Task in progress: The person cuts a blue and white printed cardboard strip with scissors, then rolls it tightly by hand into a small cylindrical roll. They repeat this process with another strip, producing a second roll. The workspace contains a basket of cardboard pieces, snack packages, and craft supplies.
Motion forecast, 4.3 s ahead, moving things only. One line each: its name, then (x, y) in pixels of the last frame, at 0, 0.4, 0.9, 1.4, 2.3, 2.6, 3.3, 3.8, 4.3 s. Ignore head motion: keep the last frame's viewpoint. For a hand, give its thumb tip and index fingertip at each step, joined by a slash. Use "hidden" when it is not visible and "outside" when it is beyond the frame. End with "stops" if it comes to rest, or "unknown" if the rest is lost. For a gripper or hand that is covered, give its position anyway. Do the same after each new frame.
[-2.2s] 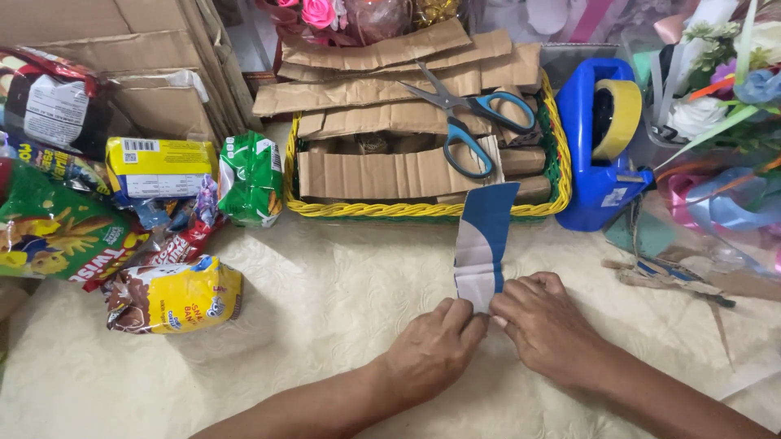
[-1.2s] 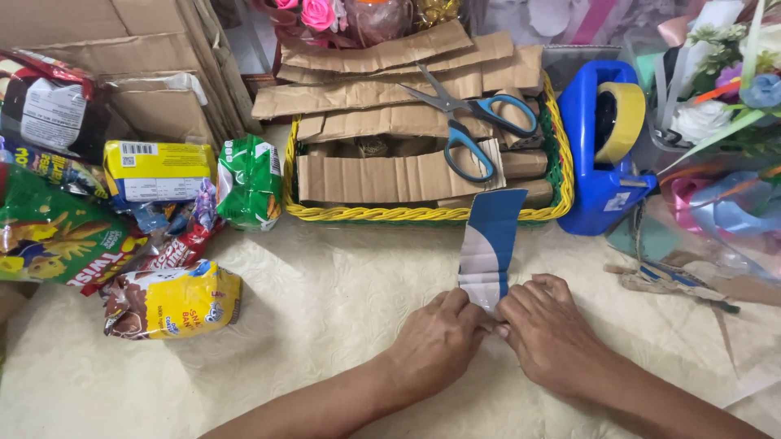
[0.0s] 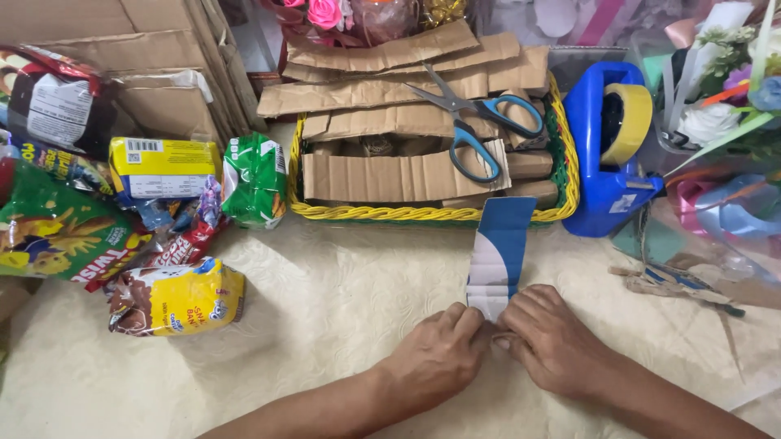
cardboard strip with blue and white printed side: (499, 259) (501, 266) (490, 268) (489, 266) (493, 274) (494, 268) (478, 288) (487, 279) (483, 287)
left hand: (471, 336)/(477, 338) (494, 345)/(492, 346) (494, 344)/(507, 341) (493, 344)/(498, 337) (498, 342)/(487, 343) (507, 341)/(483, 332) (496, 343)/(478, 351) (495, 340)/(491, 327) (495, 322)/(474, 335)
right hand: (500, 336)/(508, 337) (509, 340)/(513, 343) (518, 345)/(515, 344) (514, 335)/(514, 339) (513, 348)/(507, 343) (521, 337)/(509, 333) (511, 350)/(508, 335) (508, 333)/(506, 327) (513, 349)/(506, 311)

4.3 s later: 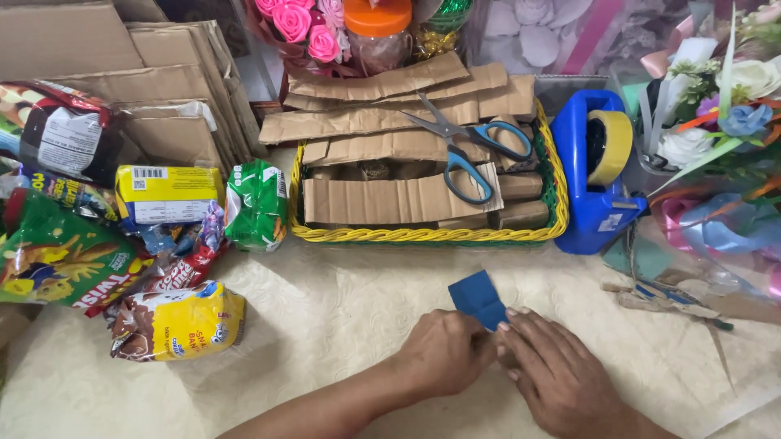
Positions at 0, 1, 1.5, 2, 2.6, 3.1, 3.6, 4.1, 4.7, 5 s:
cardboard strip with blue and white printed side: (481, 305) (471, 292) (464, 293) (460, 294) (459, 297) (464, 290) (462, 286) (461, 292) (486, 305) (534, 289)
left hand: (494, 340)/(473, 353) (479, 326)/(467, 318) (466, 326)/(457, 319) (462, 316)/(462, 301) (456, 308)/(452, 310) (456, 302)/(463, 298) (450, 286)/(449, 279) (461, 314)/(456, 279) (487, 326)/(479, 292) (518, 331)/(505, 264)
right hand: (512, 366)/(503, 328) (491, 314)/(479, 275) (471, 286)/(485, 290) (470, 280)/(480, 292) (465, 279)/(478, 289) (474, 274)/(486, 281) (468, 263)/(478, 269) (466, 268)/(482, 276) (491, 265)/(505, 278) (538, 234)/(533, 274)

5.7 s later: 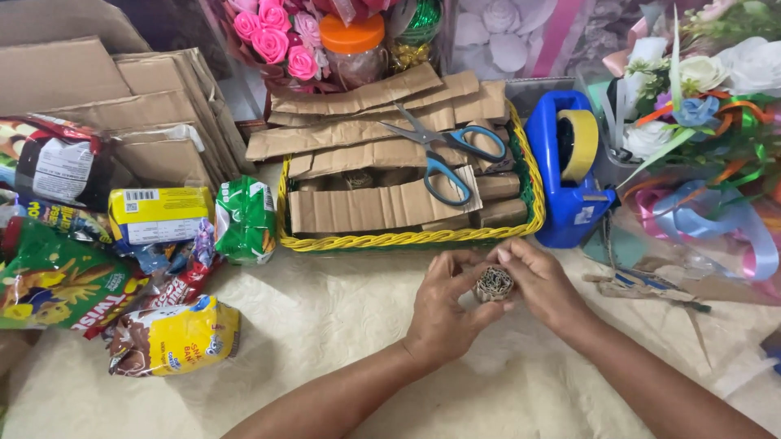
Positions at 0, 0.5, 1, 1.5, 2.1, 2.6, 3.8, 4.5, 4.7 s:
cardboard strip with blue and white printed side: (494, 284) (471, 284) (478, 281) (471, 287) (464, 262) (473, 270) (487, 263) stops
left hand: (509, 302)/(499, 260) (479, 297)/(480, 266) (484, 295)/(479, 264) (481, 294)/(477, 261) (463, 256)/(459, 265) (490, 282)/(473, 250) (485, 301)/(482, 236) (456, 271)/(483, 247) (466, 277)/(478, 247)
right hand: (500, 252)/(488, 262) (488, 302)/(475, 272) (494, 305)/(481, 257) (478, 315)/(475, 269) (504, 275)/(475, 283) (501, 272)/(475, 281) (507, 266)/(490, 247) (503, 274)/(492, 251) (499, 274)/(490, 247)

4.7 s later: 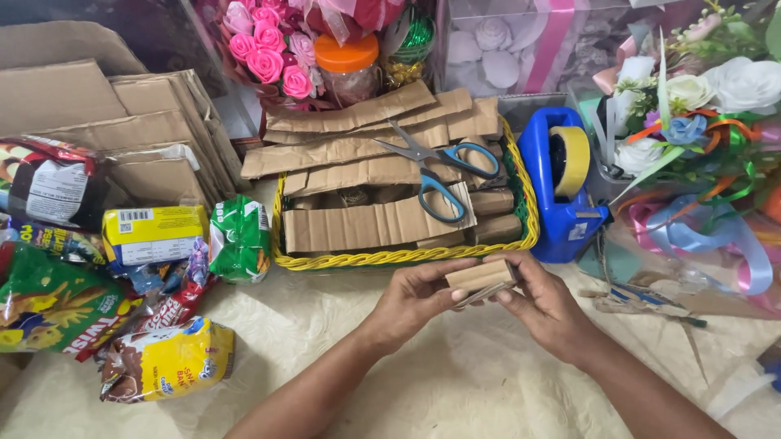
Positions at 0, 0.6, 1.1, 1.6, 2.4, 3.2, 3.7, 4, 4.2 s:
cardboard strip with blue and white printed side: (481, 282) (472, 269) (474, 270) (478, 280) (481, 295) (413, 249) (420, 260) stops
left hand: (464, 294)/(476, 263) (457, 274)/(454, 238) (467, 301)/(460, 234) (457, 289)/(466, 241) (441, 286)/(464, 275) (343, 203)/(359, 199) (432, 316)/(422, 303) (420, 299)/(413, 306) (430, 306)/(423, 299)
right hand: (497, 290)/(488, 262) (500, 281)/(484, 288) (507, 289)/(504, 309) (509, 300)/(516, 321) (499, 318)/(511, 286) (452, 281)/(474, 310) (447, 284)/(457, 308) (460, 326)/(460, 332) (456, 310)/(456, 324)

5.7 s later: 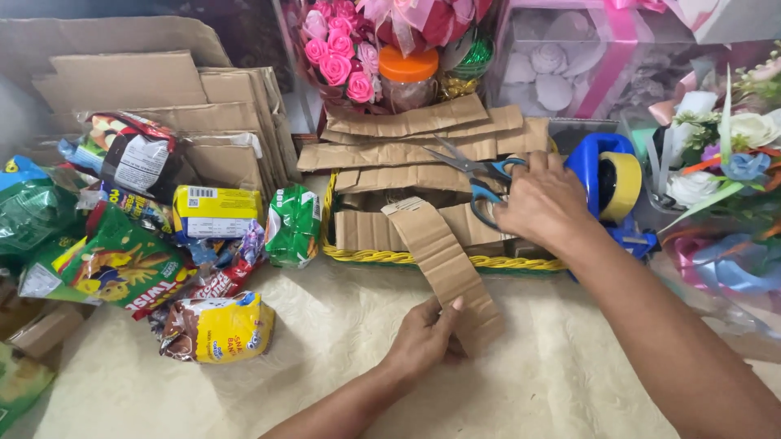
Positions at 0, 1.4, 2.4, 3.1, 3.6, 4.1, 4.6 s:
cardboard strip with blue and white printed side: (447, 271) (465, 306) (455, 175) (427, 138) (440, 160) (460, 171) (471, 172)
blue-handled scissors: (476, 172) (489, 262) (558, 263) (546, 281) (539, 282) (551, 278) (557, 289)
left hand: (462, 299)/(468, 311) (468, 334)/(474, 356) (474, 218)/(473, 199) (451, 205)/(456, 185) (456, 203)/(460, 176) (471, 217)/(475, 193) (481, 224)/(482, 196)
right hand: (492, 204)/(516, 177) (516, 293)/(531, 276) (553, 297)/(545, 286) (551, 275)/(534, 296) (527, 316)/(528, 310) (547, 317)/(542, 320) (548, 323)/(548, 325)

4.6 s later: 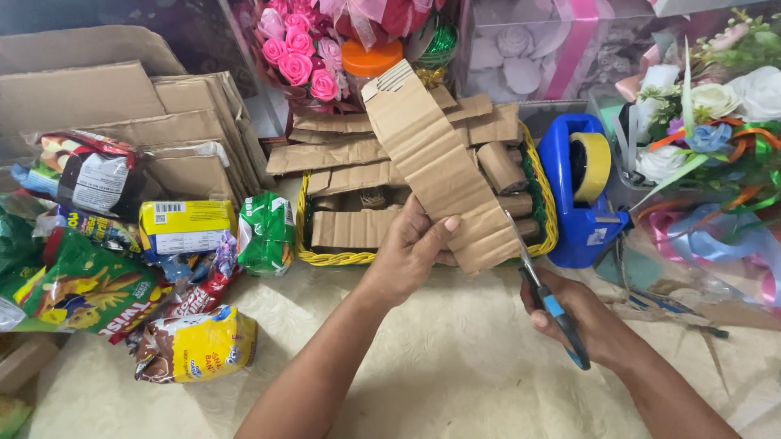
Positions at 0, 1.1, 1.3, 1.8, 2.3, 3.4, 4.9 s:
cardboard strip with blue and white printed side: (441, 168) (537, 184) (569, 188) (618, 212) (633, 232) (488, 199) (435, 201)
blue-handled scissors: (536, 278) (606, 310) (639, 314) (669, 336) (683, 350) (658, 280) (483, 205)
left hand: (454, 220)/(455, 191) (545, 240)/(551, 215) (576, 245)/(579, 223) (623, 267)/(630, 250) (635, 281)/(641, 253) (499, 255)/(500, 224) (435, 276)/(442, 278)
right hand: (529, 313)/(532, 313) (587, 329)/(596, 336) (612, 332)/(637, 371) (640, 342)/(665, 382) (644, 343)/(655, 377) (629, 305)/(650, 277) (586, 306)/(605, 296)

